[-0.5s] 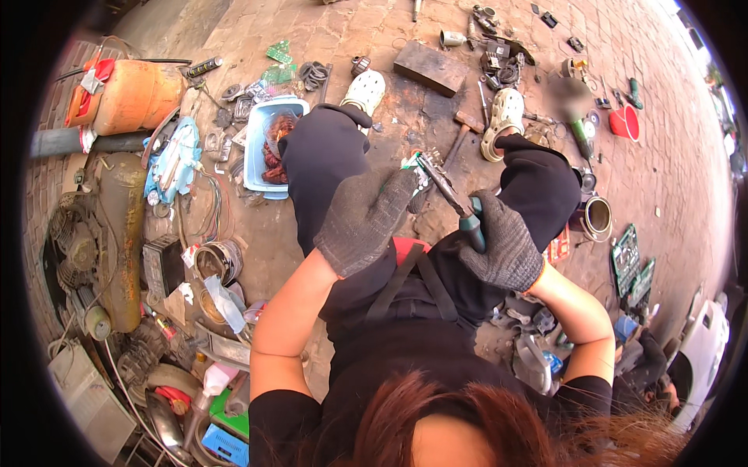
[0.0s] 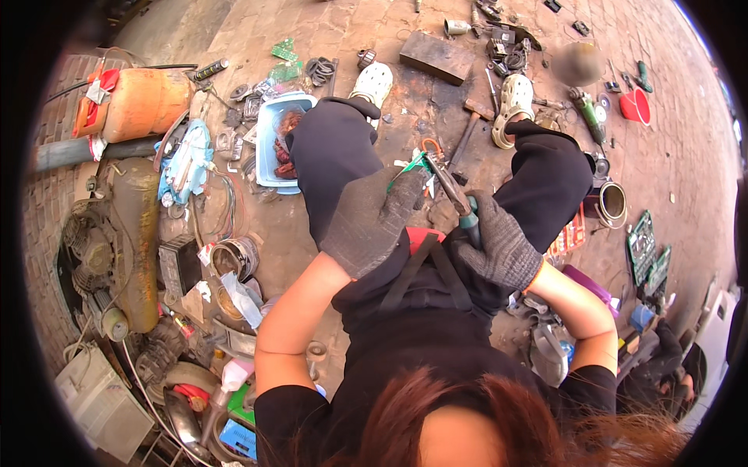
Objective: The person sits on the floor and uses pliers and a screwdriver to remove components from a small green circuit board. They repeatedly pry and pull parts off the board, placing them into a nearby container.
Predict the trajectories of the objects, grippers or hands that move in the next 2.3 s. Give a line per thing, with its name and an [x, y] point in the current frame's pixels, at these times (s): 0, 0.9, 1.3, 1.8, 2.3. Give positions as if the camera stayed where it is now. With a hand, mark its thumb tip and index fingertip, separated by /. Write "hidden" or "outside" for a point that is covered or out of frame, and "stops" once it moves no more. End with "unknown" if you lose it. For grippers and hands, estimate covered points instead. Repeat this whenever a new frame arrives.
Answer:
small green circuit board: [414, 167] [412, 181] [415, 163] [389, 111] [416, 90]
green-handled pliers: [457, 198] [437, 218] [441, 205] [456, 184] hidden
left hand: [413, 178]/[413, 195] [411, 195]/[406, 201] [410, 174]/[409, 181] [373, 94]/[408, 120] [397, 85]/[439, 89]
right hand: [461, 244]/[466, 197] [438, 269]/[440, 224] [437, 260]/[433, 212] [456, 209]/[452, 187] [428, 185]/[440, 171]

